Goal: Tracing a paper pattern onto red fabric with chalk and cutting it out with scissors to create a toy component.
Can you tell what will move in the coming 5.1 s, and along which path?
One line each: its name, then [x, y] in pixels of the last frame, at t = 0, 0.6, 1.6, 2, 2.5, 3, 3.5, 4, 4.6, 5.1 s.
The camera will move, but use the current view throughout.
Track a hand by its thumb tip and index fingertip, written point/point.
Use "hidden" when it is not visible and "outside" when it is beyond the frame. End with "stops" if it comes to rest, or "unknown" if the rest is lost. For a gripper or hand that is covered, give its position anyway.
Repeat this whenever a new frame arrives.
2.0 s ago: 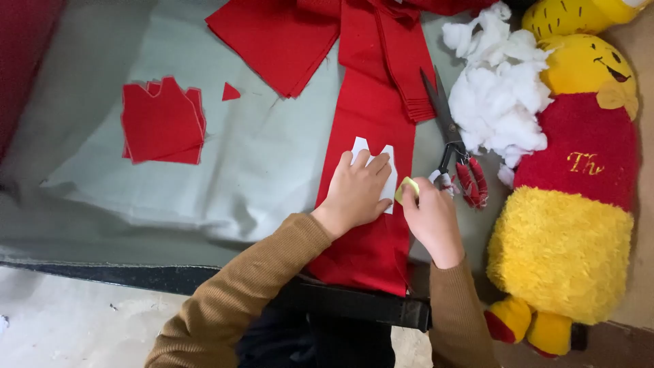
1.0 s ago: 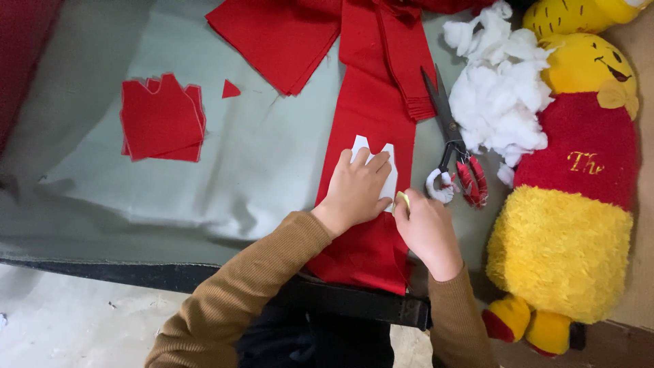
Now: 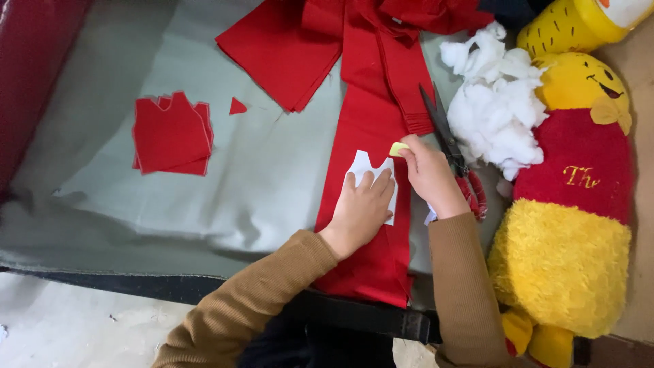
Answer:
yellow tailor's chalk: [400, 149] [394, 151] [409, 146] [400, 142] [371, 144] [365, 144] [372, 145] [385, 148] [380, 146] [381, 154]
left hand: [387, 213]/[389, 181] [388, 214]/[389, 180] [387, 214]/[389, 181] [386, 213]/[388, 180] [386, 212]/[380, 189] [388, 205]/[381, 192] [388, 211]/[383, 188] [387, 210]/[381, 187] [383, 204]/[376, 196] [382, 194]/[378, 190]
right hand: [399, 150]/[399, 149] [395, 151]/[394, 153] [408, 149]/[410, 150] [399, 142]/[401, 141] [368, 145]/[370, 142] [362, 144]/[367, 146] [375, 146]/[375, 151] [381, 149]/[387, 150] [376, 147]/[382, 149] [377, 155]/[384, 161]

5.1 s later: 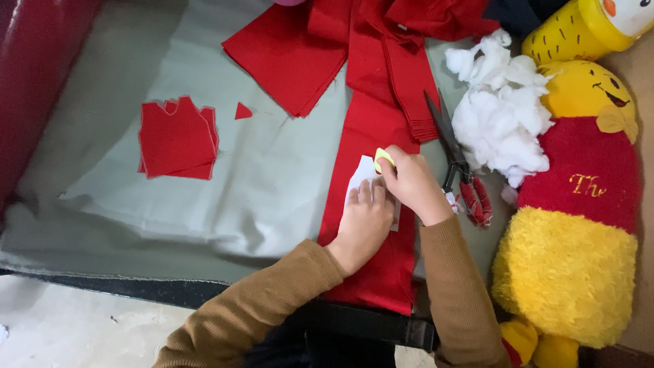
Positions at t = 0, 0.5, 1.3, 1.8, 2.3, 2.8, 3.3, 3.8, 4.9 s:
yellow tailor's chalk: [384, 159] [386, 166] [388, 158] [385, 154] [385, 166] [388, 165] [395, 158] [400, 155] [365, 166]
left hand: [385, 199]/[381, 195] [383, 198]/[381, 192] [391, 219]/[381, 195] [388, 203]/[381, 199] [392, 214]/[382, 194] [394, 220]/[387, 191] [393, 220]/[388, 190] [393, 221]/[386, 191] [388, 207]/[386, 193]
right hand: [380, 160]/[387, 166] [387, 164]/[391, 172] [385, 159]/[390, 162] [382, 155]/[389, 160] [387, 167]/[387, 169] [393, 165]/[389, 163] [398, 156]/[397, 160] [402, 154]/[402, 156] [375, 165]/[368, 167]

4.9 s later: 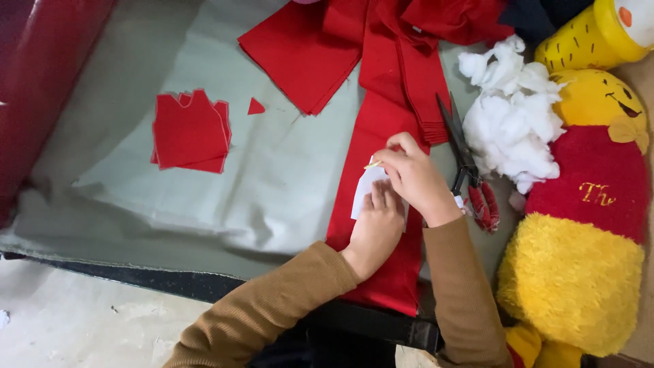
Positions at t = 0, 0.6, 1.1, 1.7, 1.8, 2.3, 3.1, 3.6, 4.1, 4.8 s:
yellow tailor's chalk: [373, 165] [372, 168] [365, 172] [367, 165] [369, 163] [371, 155] [396, 142] [375, 171] [359, 193] [357, 206]
left hand: [394, 207]/[393, 192] [391, 210]/[393, 194] [395, 211]/[395, 197] [390, 206]/[393, 192] [390, 206]/[393, 192] [392, 204]/[395, 191] [394, 205]/[397, 190] [398, 222]/[397, 201] [395, 225]/[395, 208] [356, 220]/[358, 206]
right hand: [384, 163]/[376, 165] [377, 166]/[371, 170] [369, 171]/[370, 177] [380, 162]/[374, 164] [384, 159]/[373, 161] [390, 162]/[374, 157] [396, 143]/[390, 126] [374, 178]/[370, 175] [356, 208]/[354, 204] [352, 213]/[353, 218]

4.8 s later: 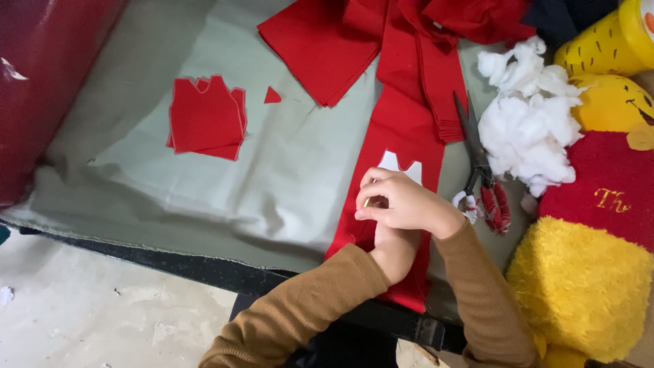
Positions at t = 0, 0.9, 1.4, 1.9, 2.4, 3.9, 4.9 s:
yellow tailor's chalk: [367, 202] [367, 179] [388, 154] [377, 166] [375, 165] [451, 153] [376, 214]
left hand: [361, 218]/[364, 204] [402, 224]/[404, 204] [403, 223]/[406, 197] [402, 224]/[405, 199] [402, 223]/[405, 198] [387, 186]/[388, 192] [374, 198]/[391, 190]
right hand: [362, 210]/[363, 214] [363, 190]/[365, 190] [381, 165]/[380, 164] [371, 177]/[371, 178] [371, 175]/[371, 177] [462, 144]/[447, 152] [374, 218]/[373, 217]

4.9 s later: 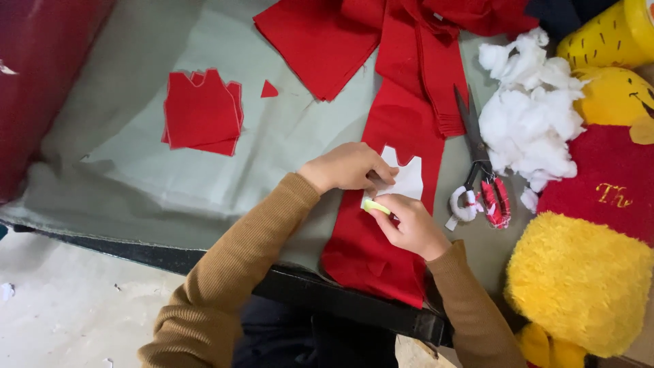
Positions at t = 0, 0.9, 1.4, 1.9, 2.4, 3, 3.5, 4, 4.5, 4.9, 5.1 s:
yellow tailor's chalk: [375, 206] [369, 206] [440, 168] [491, 167] [450, 160] [396, 159] [317, 138] [301, 127] stops
white paper vest pattern: [394, 184] [396, 186] [395, 189] [381, 170] [372, 165] [391, 152] [315, 138] [296, 129] stops
scissors with cloth-wrapped handles: [478, 152] [478, 152] [478, 152] [478, 152] [478, 152] [478, 152] [479, 152] [480, 153] [480, 151] [478, 166] [480, 175]
left hand: [374, 191]/[391, 184] [372, 191]/[389, 187] [375, 199]/[388, 187] [362, 162]/[370, 145] [357, 148]/[346, 116] [394, 158]/[379, 140] [311, 137]/[297, 123] [370, 171]/[337, 145] [366, 169]/[341, 151] [390, 227]/[400, 179] [394, 216]/[403, 167]
right hand: [373, 211]/[372, 209] [366, 209]/[367, 210] [439, 167]/[439, 167] [488, 169]/[501, 156] [454, 165]/[460, 155] [399, 163]/[410, 156] [453, 192]/[481, 189] [452, 188]/[491, 177] [462, 188]/[484, 188] [464, 194]/[474, 199] [465, 200]/[468, 210]

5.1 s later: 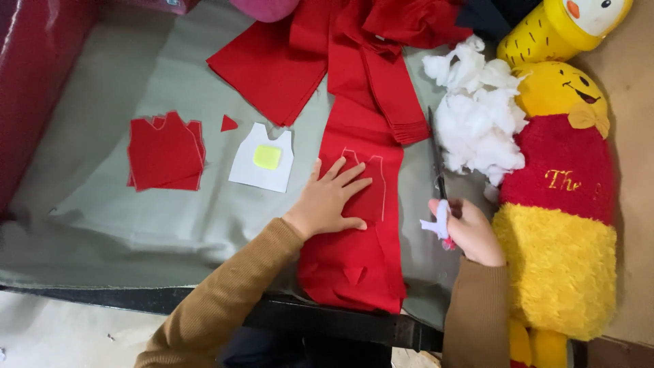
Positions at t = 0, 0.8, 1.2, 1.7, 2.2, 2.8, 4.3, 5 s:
scissors with cloth-wrapped handles: [438, 178] [403, 193] [413, 188] [435, 166] [425, 167] [425, 191] [422, 231] [389, 257]
long red fabric strip: [358, 184] [350, 165] stops
left hand: [366, 228]/[368, 181] [359, 173]/[355, 141] [357, 175]/[358, 155] [375, 253]/[377, 225] [356, 189]/[356, 170] [346, 179]/[355, 166] [343, 182]/[343, 169] [349, 180]/[347, 167]
right hand: [430, 204]/[437, 213] [457, 218]/[403, 230] [433, 226]/[415, 230] [416, 193]/[434, 204] [446, 209]/[442, 218] [488, 226]/[415, 232] [484, 270]/[421, 276] [453, 289]/[395, 303]

